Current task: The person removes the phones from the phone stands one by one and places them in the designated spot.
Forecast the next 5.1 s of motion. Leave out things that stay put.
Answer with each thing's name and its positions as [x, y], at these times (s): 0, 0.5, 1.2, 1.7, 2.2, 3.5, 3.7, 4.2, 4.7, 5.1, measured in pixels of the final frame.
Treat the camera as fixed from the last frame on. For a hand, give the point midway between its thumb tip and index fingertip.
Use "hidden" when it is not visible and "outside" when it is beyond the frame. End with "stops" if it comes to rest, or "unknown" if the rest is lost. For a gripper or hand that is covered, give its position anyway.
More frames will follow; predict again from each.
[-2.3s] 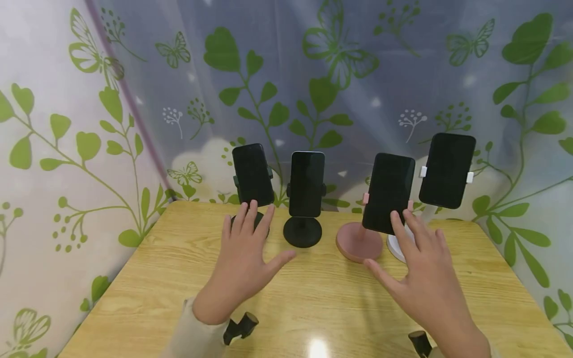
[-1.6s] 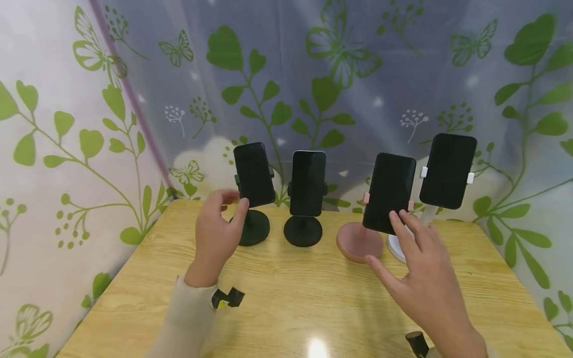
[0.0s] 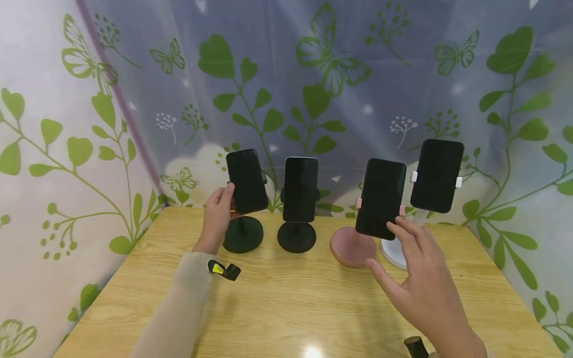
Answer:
dark green phone stand: [242, 223] [240, 227] [233, 234] [232, 246] [240, 264] [290, 299] [290, 301] [285, 304] [282, 302] [285, 293]
black smartphone: [247, 181] [243, 185] [239, 190] [235, 199] [255, 213] [331, 269] [330, 273] [321, 267] stops
left hand: [239, 189] [232, 193] [231, 191] [225, 203] [241, 213] [312, 252] [311, 259] [303, 252] [300, 247] [302, 254]
right hand: [373, 241] [376, 240] [374, 241] [353, 234] [347, 225] [344, 234] [338, 235] [342, 234] [338, 245] [339, 244]

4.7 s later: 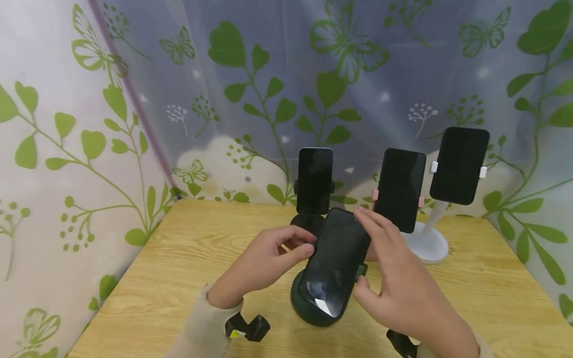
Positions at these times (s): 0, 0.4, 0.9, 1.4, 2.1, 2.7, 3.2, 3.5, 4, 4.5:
dark green phone stand: [300, 298] [304, 290] [308, 295] [308, 296] [308, 299] [309, 300] [309, 299] [311, 301] [309, 307] [308, 309]
black smartphone: [336, 262] [340, 262] [345, 263] [346, 265] [344, 265] [344, 281] [346, 283] [346, 284] [350, 289] [349, 293]
left hand: [315, 241] [317, 248] [320, 257] [320, 266] [320, 265] [324, 265] [321, 268] [321, 270] [327, 274] [324, 275]
right hand: [355, 240] [356, 238] [360, 236] [357, 238] [353, 238] [320, 208] [327, 231] [330, 231] [331, 236] [331, 241]

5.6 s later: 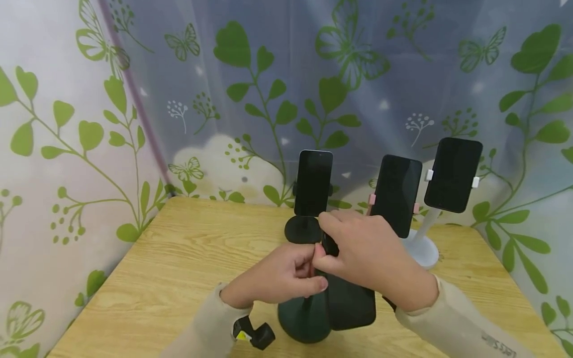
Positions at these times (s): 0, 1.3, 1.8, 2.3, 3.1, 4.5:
black smartphone: [349, 292] [342, 314] [349, 319] [383, 339] [410, 330] [411, 304]
right hand: [331, 240] [320, 253] [327, 266] [366, 300] [400, 290] [389, 268]

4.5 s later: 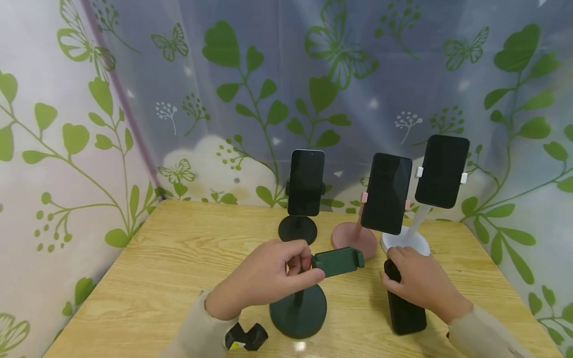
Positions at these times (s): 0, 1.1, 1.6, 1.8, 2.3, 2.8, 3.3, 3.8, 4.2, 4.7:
dark green phone stand: [299, 298] [292, 297] [292, 299] [295, 298] [304, 295] [304, 292] [304, 294] [305, 293] [313, 294] [321, 295]
black smartphone: [405, 299] [398, 299] [397, 298] [396, 298] [395, 294] stops
right hand: [383, 264] [364, 265] [363, 265] [364, 266] [358, 258] [352, 238] [370, 234] [376, 234] [388, 231] [390, 228]

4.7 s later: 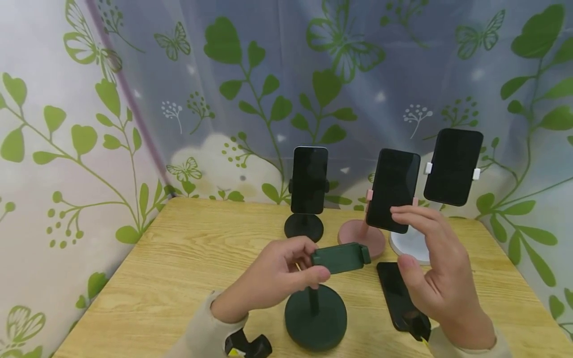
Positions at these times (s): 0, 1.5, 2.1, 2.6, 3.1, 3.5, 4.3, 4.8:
dark green phone stand: [313, 298] [250, 222] [248, 217] [247, 218] [246, 207] stops
left hand: [323, 264] [238, 185] [243, 185] [243, 184] [238, 177] [293, 212] [297, 230] [287, 212]
right hand: [391, 229] [390, 224] [389, 222] [384, 223] [384, 221] [382, 221] [374, 223] [375, 225]

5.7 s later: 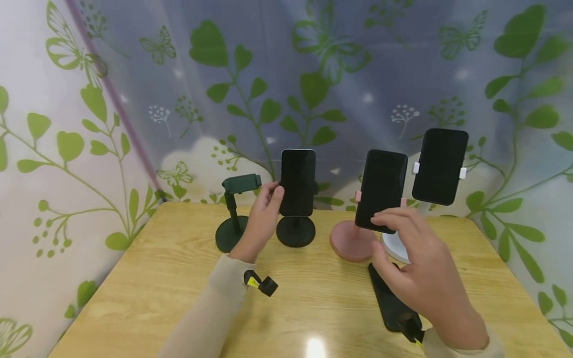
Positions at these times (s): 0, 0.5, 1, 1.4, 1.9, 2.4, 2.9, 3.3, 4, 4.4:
black phone stand: [295, 224] [297, 224] [293, 231] [289, 245] [295, 279] [295, 297] [304, 304] [311, 312] stops
silver-edged smartphone: [297, 182] [298, 183] [297, 186] [296, 194] [313, 221] [327, 246] [327, 255] [321, 261] [312, 260] [313, 260]
left hand: [282, 185] [284, 185] [286, 191] [284, 197] [296, 222] [308, 242] [308, 250] [302, 260] [289, 258] [291, 259]
right hand: [371, 230] [374, 231] [372, 232] [367, 233] [350, 249] [345, 273] [345, 285] [341, 285] [333, 278] [334, 281]

